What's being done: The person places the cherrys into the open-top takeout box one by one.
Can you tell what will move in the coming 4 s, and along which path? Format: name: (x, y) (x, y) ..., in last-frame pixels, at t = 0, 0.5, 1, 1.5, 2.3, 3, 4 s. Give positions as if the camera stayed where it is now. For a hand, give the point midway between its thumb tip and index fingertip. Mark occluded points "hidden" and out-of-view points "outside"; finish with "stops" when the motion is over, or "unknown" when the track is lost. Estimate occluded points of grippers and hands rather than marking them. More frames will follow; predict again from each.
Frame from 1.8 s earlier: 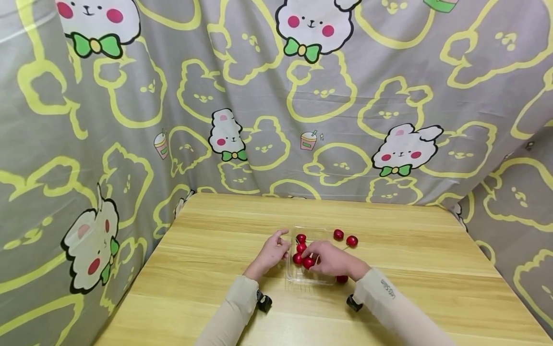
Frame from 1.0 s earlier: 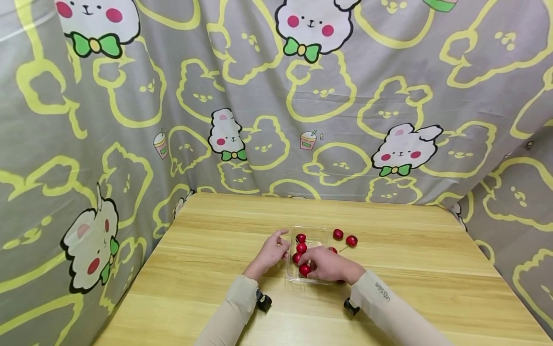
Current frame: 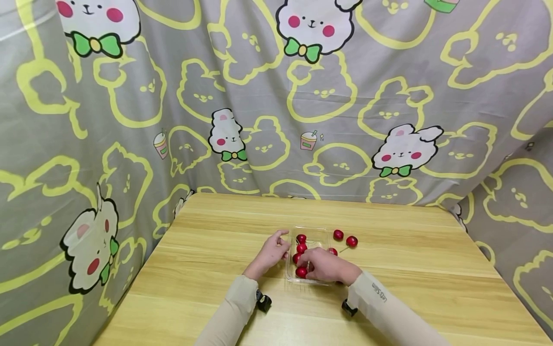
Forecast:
right hand: (303, 275) (303, 276) (302, 276) (312, 263) (341, 269) (342, 282) (343, 279)

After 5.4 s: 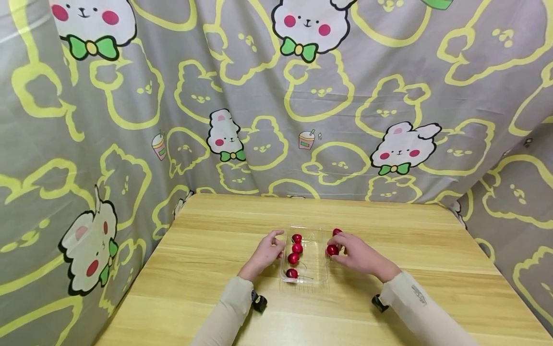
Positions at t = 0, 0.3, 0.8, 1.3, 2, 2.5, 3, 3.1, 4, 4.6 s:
red cherry: (333, 250) (330, 247) (322, 244) (313, 243) (311, 242) stops
right hand: (330, 255) (328, 252) (320, 249) (312, 247) (309, 246) (309, 247) (309, 247) (310, 247) (309, 244) (308, 243)

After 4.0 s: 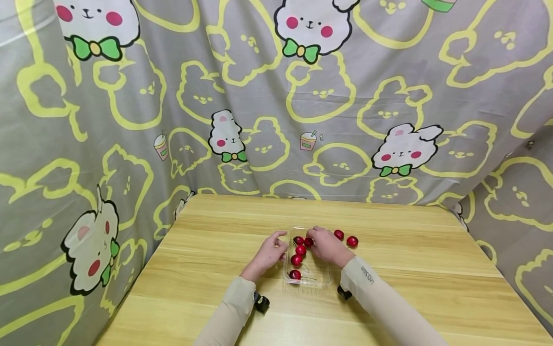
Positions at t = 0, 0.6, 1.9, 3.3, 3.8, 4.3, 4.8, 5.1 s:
red cherry: (353, 241) (353, 241) (352, 242) (362, 241) (364, 239) (356, 238) (340, 236) (329, 237)
right hand: (311, 245) (310, 244) (354, 238) (360, 244) (361, 241) (353, 242) (336, 240) (326, 241)

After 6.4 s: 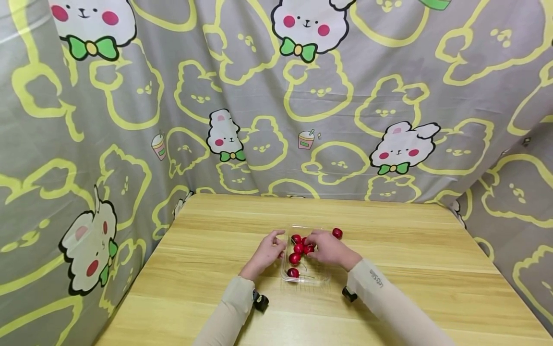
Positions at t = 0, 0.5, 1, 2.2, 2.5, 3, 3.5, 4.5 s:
right hand: (307, 253) (306, 255) (304, 253) (304, 251) (307, 248) (325, 238) (337, 250) (334, 259)

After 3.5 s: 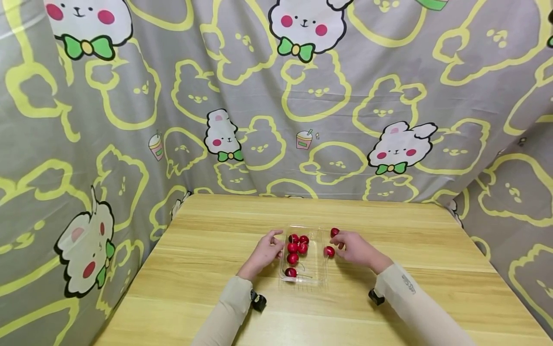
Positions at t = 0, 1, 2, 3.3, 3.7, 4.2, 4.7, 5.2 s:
red cherry: (329, 252) (332, 253) (342, 250) (319, 251) (310, 255) (308, 259) stops
right hand: (335, 250) (332, 259) (341, 255) (318, 255) (310, 259) (307, 262) stops

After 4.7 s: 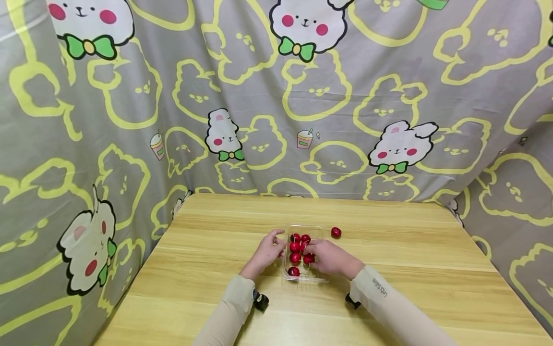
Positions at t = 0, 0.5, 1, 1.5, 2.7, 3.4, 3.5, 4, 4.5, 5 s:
right hand: (308, 263) (307, 265) (306, 263) (307, 263) (308, 262) (335, 241) (339, 238) (341, 232) (336, 233) (335, 236)

